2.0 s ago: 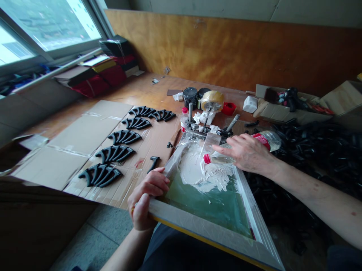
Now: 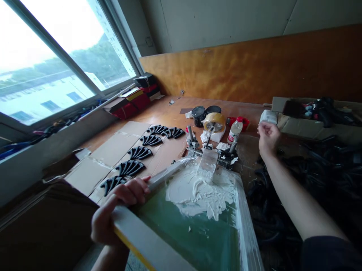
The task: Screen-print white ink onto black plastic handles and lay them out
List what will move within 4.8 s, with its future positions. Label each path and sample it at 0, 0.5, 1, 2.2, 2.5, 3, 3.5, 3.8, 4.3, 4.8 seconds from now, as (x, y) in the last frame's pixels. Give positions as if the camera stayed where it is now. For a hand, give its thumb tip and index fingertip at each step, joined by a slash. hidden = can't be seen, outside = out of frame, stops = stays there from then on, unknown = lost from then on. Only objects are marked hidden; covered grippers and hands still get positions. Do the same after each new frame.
screen-printing frame with green mesh: (192, 215) (171, 232) (154, 234) (162, 230) (161, 230) (166, 228) stops
ink-covered squeegee: (208, 165) (207, 172) (214, 179) (207, 192) (201, 211) (203, 180) (200, 173) (204, 182) (206, 186) (205, 187)
left hand: (113, 199)/(128, 204) (123, 233)/(131, 242) (118, 240)/(125, 248) (123, 239)/(128, 248) stops
right hand: (260, 126)/(260, 123) (199, 181)/(201, 174) (204, 185)/(209, 182) (194, 199)/(199, 198) (188, 217)/(194, 216) (194, 187)/(197, 186) (190, 179)/(194, 176) (198, 189)/(198, 184) (204, 193)/(203, 189) (200, 195)/(200, 190)

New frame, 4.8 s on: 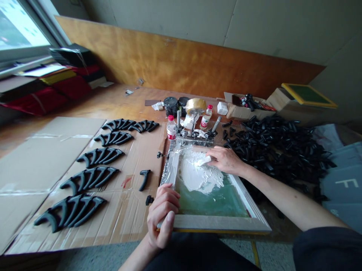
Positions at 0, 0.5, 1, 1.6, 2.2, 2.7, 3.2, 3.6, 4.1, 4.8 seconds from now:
ink-covered squeegee: (205, 160) (224, 165) (222, 159) (209, 161) (202, 162) (199, 156) (201, 156) (201, 156) (200, 158) (200, 151)
right hand: (208, 163)/(207, 160) (225, 162)/(225, 164) (225, 157)/(223, 158) (212, 158)/(210, 160) (207, 165)/(207, 164) (202, 159)/(201, 154) (202, 159)/(201, 155) (204, 159)/(203, 154) (202, 160)/(201, 155) (201, 154)/(200, 146)

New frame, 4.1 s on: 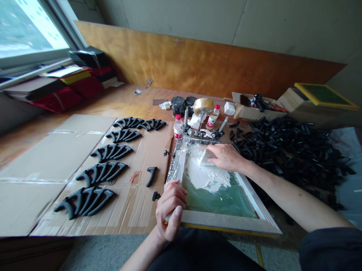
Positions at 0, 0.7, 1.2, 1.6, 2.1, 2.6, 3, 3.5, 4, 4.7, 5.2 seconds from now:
screen-printing frame with green mesh: (214, 184) (217, 181) (259, 167) (287, 167) (292, 176) (240, 160) (234, 170) (212, 188) (206, 187) (205, 185) (209, 190)
ink-covered squeegee: (206, 157) (207, 150) (212, 135) (212, 135) (212, 135) (212, 135) (212, 135) (212, 135) (203, 167) (197, 184) (200, 163)
black plastic handle: hidden hidden hidden (226, 167) (228, 176) (198, 181) (201, 179) hidden hidden hidden hidden
left hand: (180, 207)/(185, 213) (181, 207)/(185, 213) (185, 146)/(197, 160) (186, 135)/(195, 149) (185, 139)/(196, 154) (191, 135)/(195, 154) (163, 141)/(194, 160) (181, 193)/(180, 191) (180, 193)/(180, 191) (180, 193)/(179, 191) (180, 192)/(177, 182)
right hand: (208, 159)/(207, 154) (208, 153)/(207, 145) unknown

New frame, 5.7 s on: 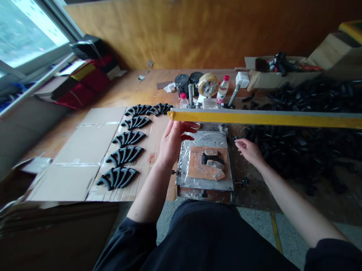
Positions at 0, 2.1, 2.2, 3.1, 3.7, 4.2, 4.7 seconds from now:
screen-printing frame with green mesh: (243, 117) (243, 118) (240, 119) (240, 119) (244, 117) (242, 120) (222, 160)
white tissue paper: hidden hidden hidden (201, 167) (220, 160) (217, 156) hidden
left hand: (179, 118)/(189, 116) (179, 141)/(181, 143) (179, 145)/(183, 145) (179, 156)/(183, 155) (173, 121)/(179, 115) (177, 119)/(187, 121) (182, 158)/(188, 159)

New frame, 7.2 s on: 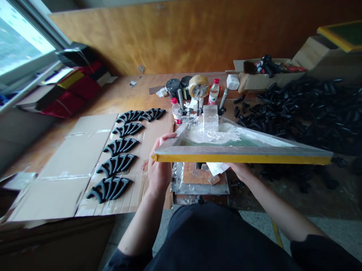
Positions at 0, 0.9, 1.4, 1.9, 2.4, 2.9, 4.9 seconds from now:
screen-printing frame with green mesh: (223, 141) (229, 125) stops
white tissue paper: (217, 168) (215, 171) (216, 171) (213, 171) (208, 166) (207, 167) (218, 159)
left hand: (167, 142)/(174, 138) (203, 168)/(207, 157) (206, 166)/(208, 164) (202, 159)/(203, 162) (200, 161)/(196, 150) (201, 166)/(203, 161) unknown
right hand: (220, 157)/(220, 153) (213, 159)/(212, 158) (214, 160)/(212, 160) (220, 166)/(214, 151) (213, 163)/(219, 146) (208, 169)/(207, 160) (225, 148)/(220, 149)

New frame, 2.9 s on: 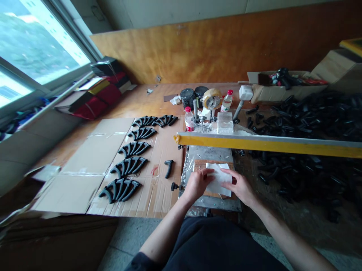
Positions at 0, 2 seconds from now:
white tissue paper: (219, 179) (231, 171)
right hand: (220, 181)/(219, 172) (239, 161)/(233, 161)

